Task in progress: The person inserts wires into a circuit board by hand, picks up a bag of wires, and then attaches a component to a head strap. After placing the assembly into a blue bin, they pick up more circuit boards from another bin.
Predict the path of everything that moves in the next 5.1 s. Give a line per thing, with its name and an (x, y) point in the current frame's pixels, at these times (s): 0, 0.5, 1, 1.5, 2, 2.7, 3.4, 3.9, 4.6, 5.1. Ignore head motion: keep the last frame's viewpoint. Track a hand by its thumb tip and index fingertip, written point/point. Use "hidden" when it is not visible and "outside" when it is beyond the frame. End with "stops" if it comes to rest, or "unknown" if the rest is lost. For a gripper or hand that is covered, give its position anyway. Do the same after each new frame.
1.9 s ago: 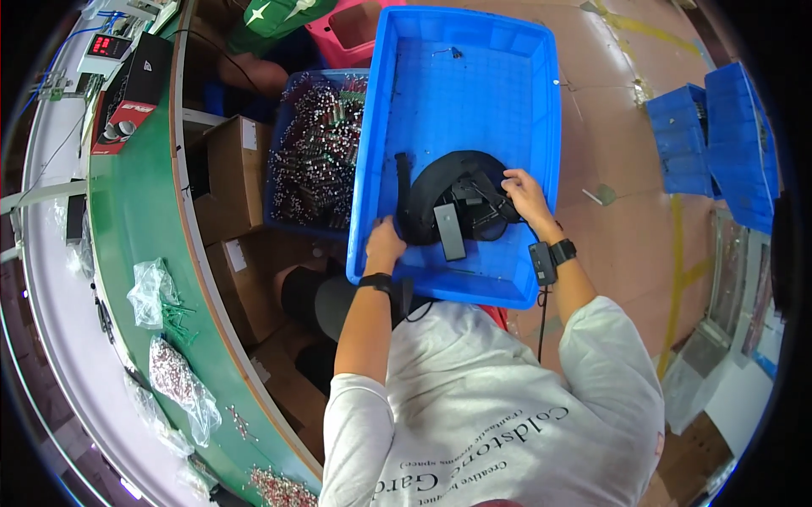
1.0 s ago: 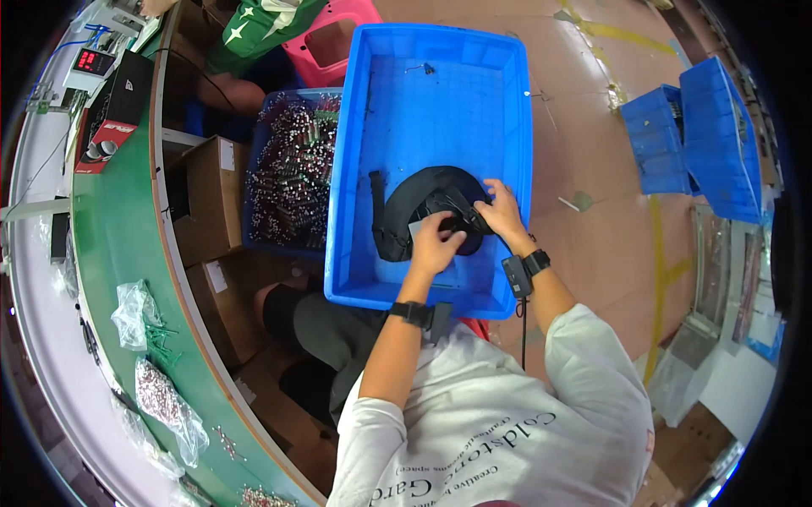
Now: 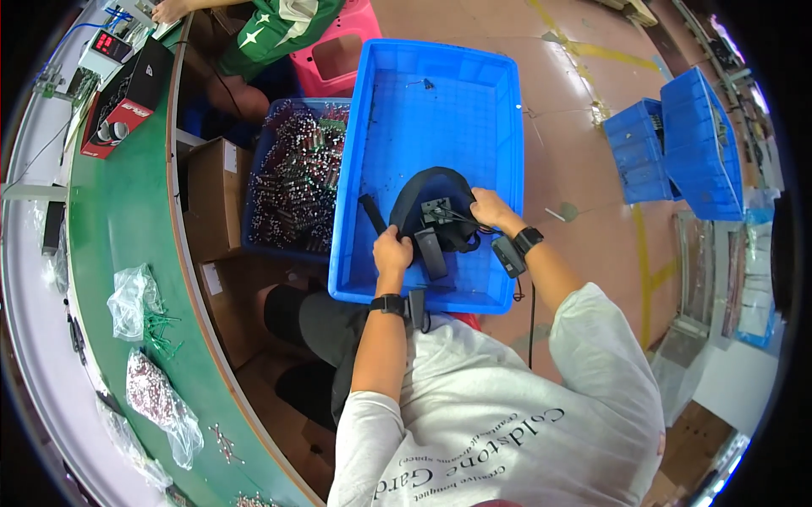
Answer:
black cap with camera mount and cables: (435, 213) (434, 219) (438, 216) (438, 217) (435, 223) (407, 236) (384, 259) (364, 271) (324, 387) (357, 365)
shallow blue plastic bin: (429, 167) (429, 167) (429, 167) (429, 167) (429, 167) (429, 167) (429, 167) (429, 167) (435, 169) (526, 206)
left hand: (405, 239)/(398, 232) (403, 250)/(395, 244) (402, 250)/(396, 244) (406, 259)/(402, 253) (400, 245)/(389, 236) (413, 251)/(416, 256) (427, 278)/(418, 277) (385, 290)/(381, 289) (337, 423)/(319, 418) (364, 409)/(341, 409)
right hand: (476, 201)/(476, 198) (481, 189)/(484, 180) (427, 269)/(442, 258) (408, 230)/(420, 240) (476, 231)/(488, 217) (437, 231)/(435, 228) (416, 266)/(412, 259) (446, 351)/(415, 315) (507, 206)/(508, 200) (565, 262)/(568, 256)

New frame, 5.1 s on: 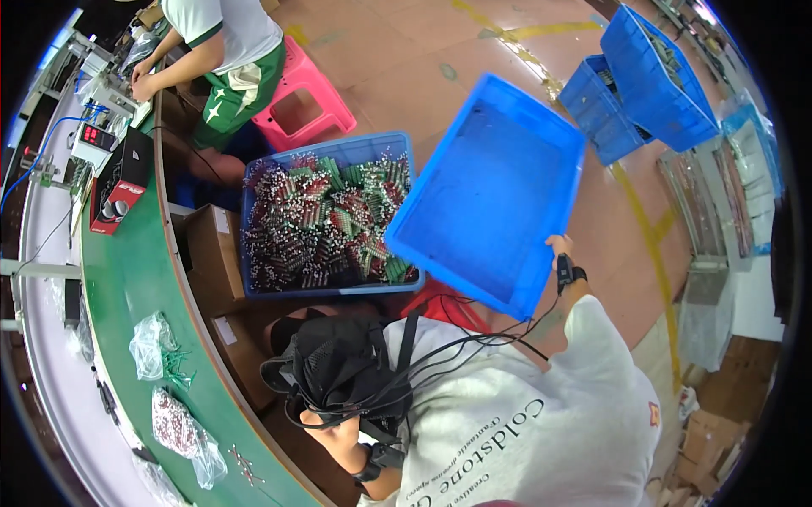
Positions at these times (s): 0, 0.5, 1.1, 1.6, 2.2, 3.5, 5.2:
black cap with camera mount and cables: (340, 364) (364, 344) (360, 334) (346, 337) (281, 342) (193, 414) (715, 182)
shallow blue plastic bin: (492, 196) (559, 220) (470, 180) (483, 159) stops
red plastic stool: (444, 308) (444, 308) (444, 308) (444, 308) hidden (523, 355) hidden
left hand: (353, 404)/(334, 407) (371, 376)/(359, 377) (376, 364)/(369, 365) (356, 367)/(355, 373) (312, 378)/(307, 379) (179, 446)/(186, 461) (720, 191)/(716, 192)
right hand: (549, 238)/(551, 232) (589, 257)/(588, 258) (515, 187)/(516, 179) (424, 261)/(422, 250) (426, 289)/(425, 282) (496, 318)/(496, 323) (651, 344)/(644, 346)

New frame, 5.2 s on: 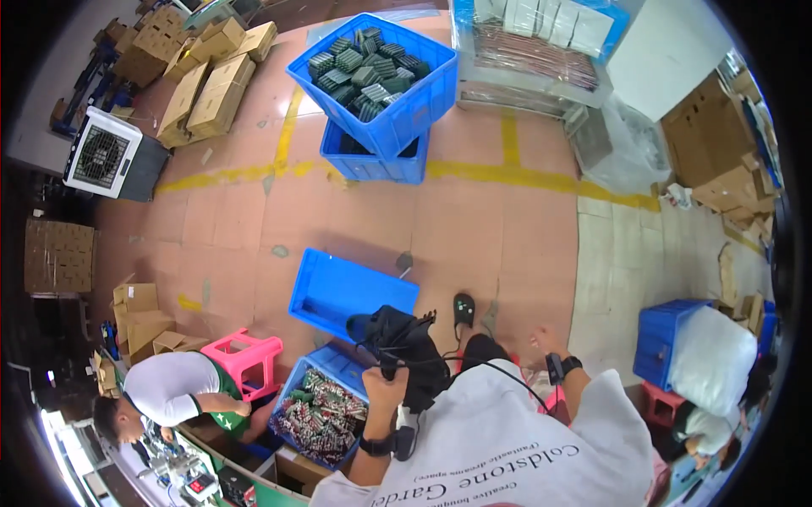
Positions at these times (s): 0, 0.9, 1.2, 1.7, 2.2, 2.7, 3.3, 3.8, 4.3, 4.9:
black cap with camera mount and cables: (403, 347) (380, 126) (376, 118) (413, 116) (417, 113) (429, 114) (434, 117) (444, 117) (458, 131) (458, 124)
left hand: (402, 368)/(400, 373) (397, 135)/(392, 138) (390, 120)/(387, 129) (419, 111)/(422, 122) (422, 106)/(431, 111) (432, 107)/(432, 116) (437, 110)/(439, 119) (454, 108)/(454, 115) (463, 118)/(464, 125) (461, 114)/(464, 123)
right hand: (534, 331)/(530, 336) (465, 103)/(458, 106) (443, 80)/(441, 84) (438, 63)/(439, 66) (427, 73)/(426, 74) (437, 79)/(435, 79) (438, 81)/(436, 82) (431, 79)/(432, 83) (427, 81)/(427, 85) (404, 65)/(388, 70)

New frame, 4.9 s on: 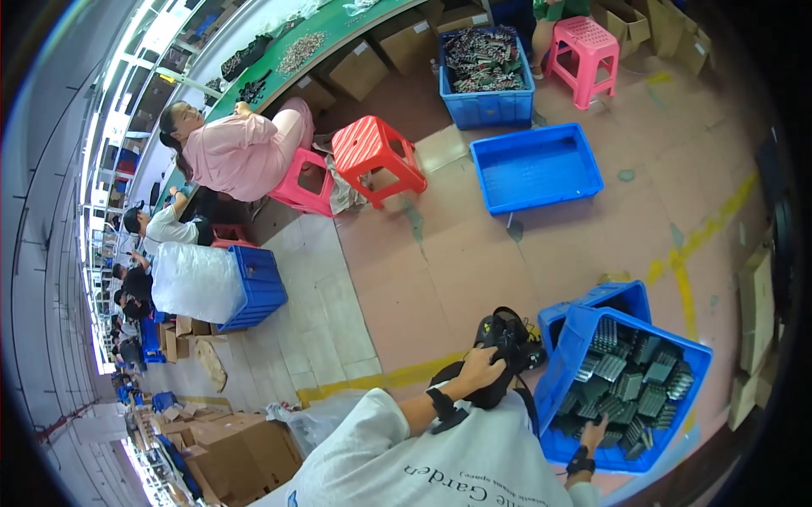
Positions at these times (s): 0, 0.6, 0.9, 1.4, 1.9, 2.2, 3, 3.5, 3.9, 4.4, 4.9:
black cap with camera mount and cables: (502, 351) (528, 364) (529, 365) (529, 360) (532, 362) (531, 371) (534, 378) (530, 370) (528, 365) (529, 365) (523, 362)
green circuit board panel: (631, 387) (631, 387) (631, 387) (631, 387) (631, 387) (631, 387) (630, 390) (648, 400) (681, 438) (686, 471) (681, 476)
left hand: (501, 362)/(497, 357) (527, 373)/(523, 367) (526, 378)/(522, 371) (528, 374)/(524, 366) (529, 361)/(519, 358) (527, 368)/(515, 366) (528, 380)/(516, 376) (526, 372)/(512, 362) (523, 366)/(510, 357) (527, 362)/(512, 356) (522, 357)/(508, 350)
right hand: (590, 424)/(607, 413) (581, 434)/(588, 424) (578, 431)/(578, 425) (576, 427)/(575, 423) (566, 431)/(564, 427) (585, 419)/(583, 418) (618, 396)/(616, 397) (635, 410)/(639, 406) (657, 454)/(666, 446) (654, 486)/(666, 478) (652, 488)/(663, 482)

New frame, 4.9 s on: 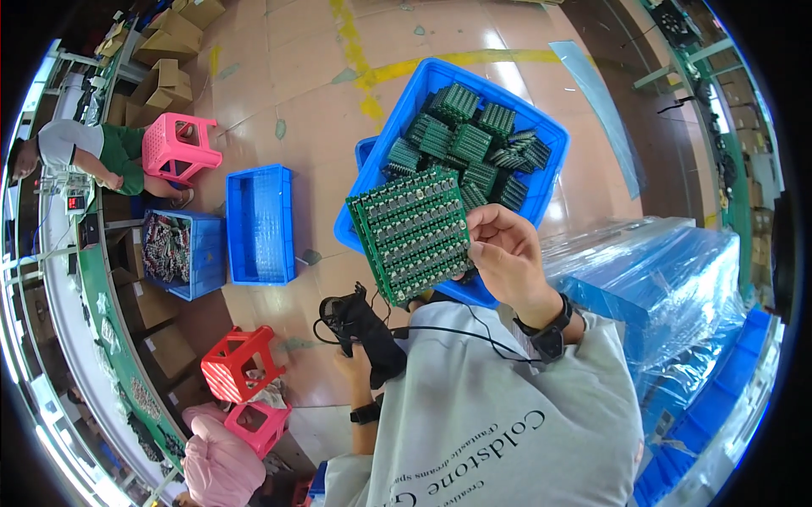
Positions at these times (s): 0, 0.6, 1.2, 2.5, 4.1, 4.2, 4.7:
green circuit board panel: (411, 234) (407, 241) (408, 241) (410, 248) (451, 218) stops
right hand: (472, 246)/(467, 223) (471, 249)/(461, 226) (469, 250)/(460, 228) (463, 251)/(451, 233) (470, 220)/(471, 211) stops

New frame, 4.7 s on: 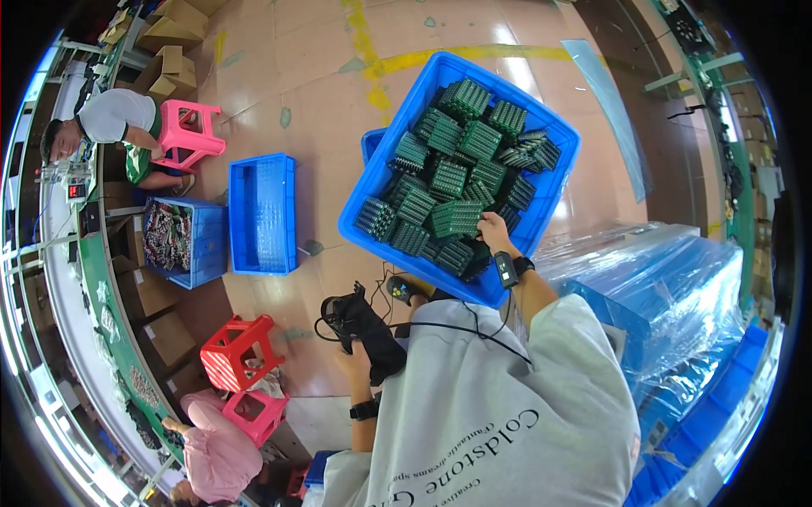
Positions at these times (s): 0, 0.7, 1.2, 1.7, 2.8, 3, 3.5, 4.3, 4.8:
black cap with camera mount and cables: (363, 331) (352, 357) (343, 358) (343, 353) (288, 434) (280, 441) (244, 450) (215, 447) (214, 446)
green circuit board panel: (457, 218) (391, 233) (369, 302) (394, 328) (208, 428) (200, 430) (184, 437) (169, 473) (169, 473)
left hand: (356, 336)/(355, 343) (343, 365)/(348, 369) (333, 365)/(337, 366) (334, 362)/(337, 362) (287, 436)/(291, 435) (279, 446)/(285, 444) (246, 456)/(251, 455) (216, 450)/(219, 449) (215, 449)/(219, 447)
right hand: (479, 223)/(478, 215) (378, 225)/(362, 241) (324, 297)/(314, 326) (326, 334)/(327, 358) (211, 410)/(208, 412) (199, 423)/(196, 424) (178, 437)/(176, 433) (177, 442)/(176, 438) (227, 394)/(231, 387)

